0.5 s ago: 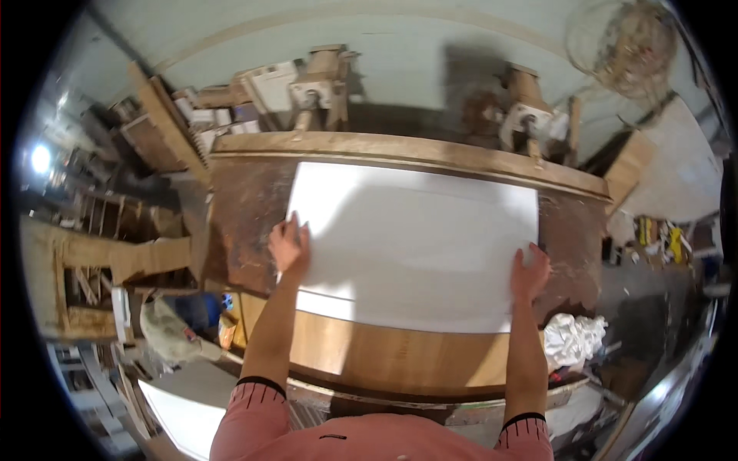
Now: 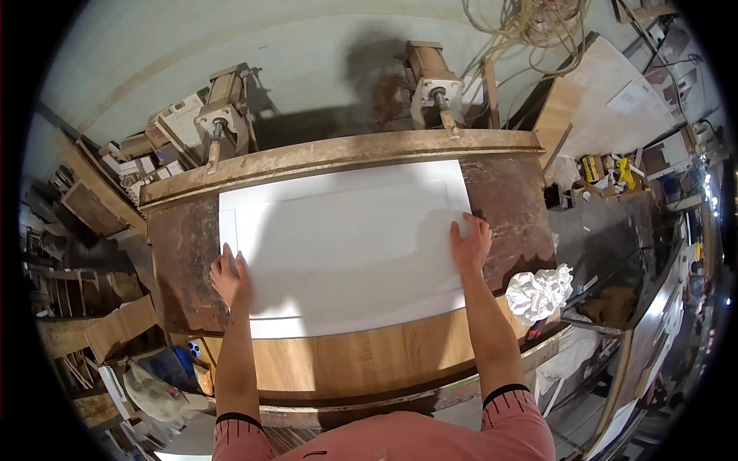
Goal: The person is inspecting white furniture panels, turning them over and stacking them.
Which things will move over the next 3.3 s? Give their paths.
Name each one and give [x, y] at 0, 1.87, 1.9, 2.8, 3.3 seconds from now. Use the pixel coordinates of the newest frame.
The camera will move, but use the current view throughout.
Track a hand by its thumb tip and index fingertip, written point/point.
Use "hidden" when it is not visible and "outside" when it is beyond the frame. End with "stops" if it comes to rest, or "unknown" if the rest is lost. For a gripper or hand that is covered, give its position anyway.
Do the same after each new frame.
white furniture panel: [349, 247] [405, 253] [394, 256] [351, 232] [351, 247]
left hand: [239, 257]/[225, 245] [339, 317]/[343, 292] [333, 320]/[337, 296] [255, 283]/[239, 268] [247, 268]/[228, 253]
right hand: [455, 225]/[466, 213] [510, 291]/[496, 273] [499, 296]/[486, 279] [461, 249]/[472, 234] [465, 234]/[477, 215]

